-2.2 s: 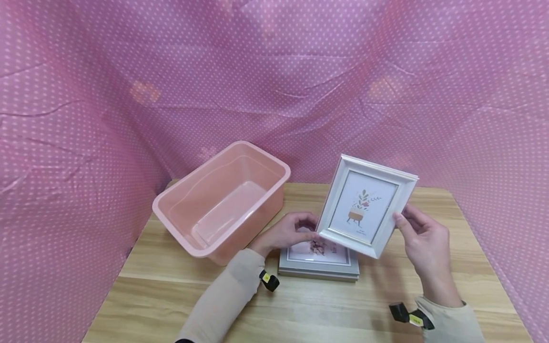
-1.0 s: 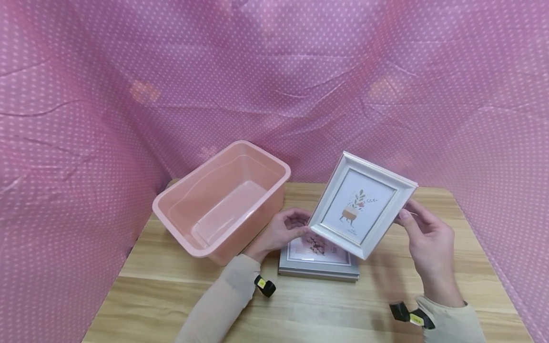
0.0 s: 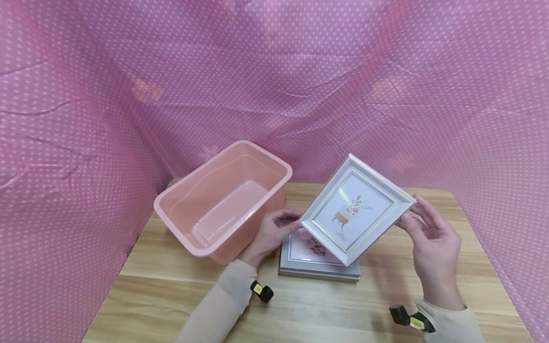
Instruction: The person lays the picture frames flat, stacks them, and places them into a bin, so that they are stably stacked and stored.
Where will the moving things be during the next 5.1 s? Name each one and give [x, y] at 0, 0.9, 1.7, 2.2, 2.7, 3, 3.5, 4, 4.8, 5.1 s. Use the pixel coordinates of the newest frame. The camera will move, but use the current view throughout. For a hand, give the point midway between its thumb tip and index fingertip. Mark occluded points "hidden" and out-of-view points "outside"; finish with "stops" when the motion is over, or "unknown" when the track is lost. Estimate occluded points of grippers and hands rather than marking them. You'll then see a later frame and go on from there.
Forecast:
white picture frame with plant print: [356, 209] [351, 213] [344, 214] [340, 218] [339, 221] [337, 221] [334, 224] [328, 228] [320, 236] [321, 237]
left hand: [297, 220] [291, 214] [286, 209] [283, 208] stops
right hand: [404, 206] [399, 218] [391, 226] [388, 233] [384, 241] [380, 244] [375, 248] [366, 257] [354, 267] [353, 268]

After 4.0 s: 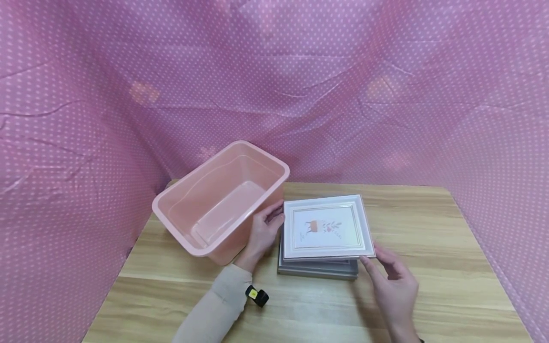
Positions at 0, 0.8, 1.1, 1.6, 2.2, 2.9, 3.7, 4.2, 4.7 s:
white picture frame with plant print: [326, 227] [318, 235] [319, 236] [318, 239] stops
left hand: [280, 208] [278, 211] [280, 211] [280, 213] [280, 214] [277, 215] [276, 224] stops
right hand: [364, 255] [352, 265] [351, 266] [349, 269] [350, 268] [365, 234] [359, 229] [353, 232] [354, 233]

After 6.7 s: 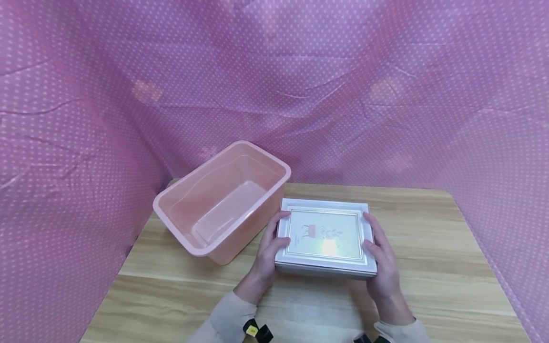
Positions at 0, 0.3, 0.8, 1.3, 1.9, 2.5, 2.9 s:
white picture frame with plant print: [325, 234] [327, 231] [327, 226] [325, 216] [315, 200] [291, 183] [272, 178]
stack of gray picture frames: [324, 272] [326, 271] [327, 267] [325, 260] [317, 245] [297, 228] [281, 220]
left hand: [286, 225] [286, 223] [285, 216] [283, 205] [272, 194] [247, 181] [226, 177]
right hand: [361, 223] [362, 222] [361, 218] [358, 208] [350, 189] [323, 169] [302, 159]

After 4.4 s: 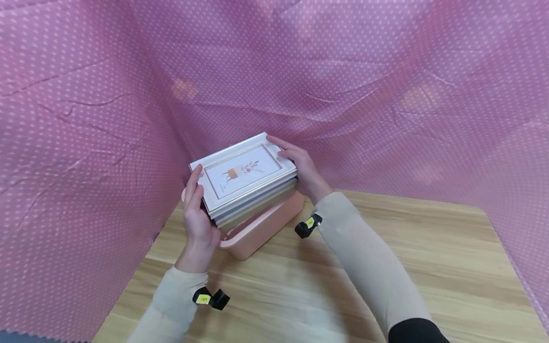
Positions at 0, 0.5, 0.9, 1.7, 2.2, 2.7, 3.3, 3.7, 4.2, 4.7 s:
white picture frame with plant print: [243, 171] [237, 174] [240, 176] [242, 177] [245, 180] [243, 182] [254, 206] stops
stack of gray picture frames: [256, 204] [251, 204] [254, 205] [254, 205] [255, 207] [251, 212] [225, 230] stops
left hand: [197, 175] [196, 181] [205, 184] [214, 186] [219, 189] [220, 185] [221, 185] [222, 183] [217, 177] [219, 177]
right hand: [269, 146] [260, 151] [261, 151] [259, 161] [259, 165] [257, 168] [257, 170] [261, 162] [280, 162] [301, 166]

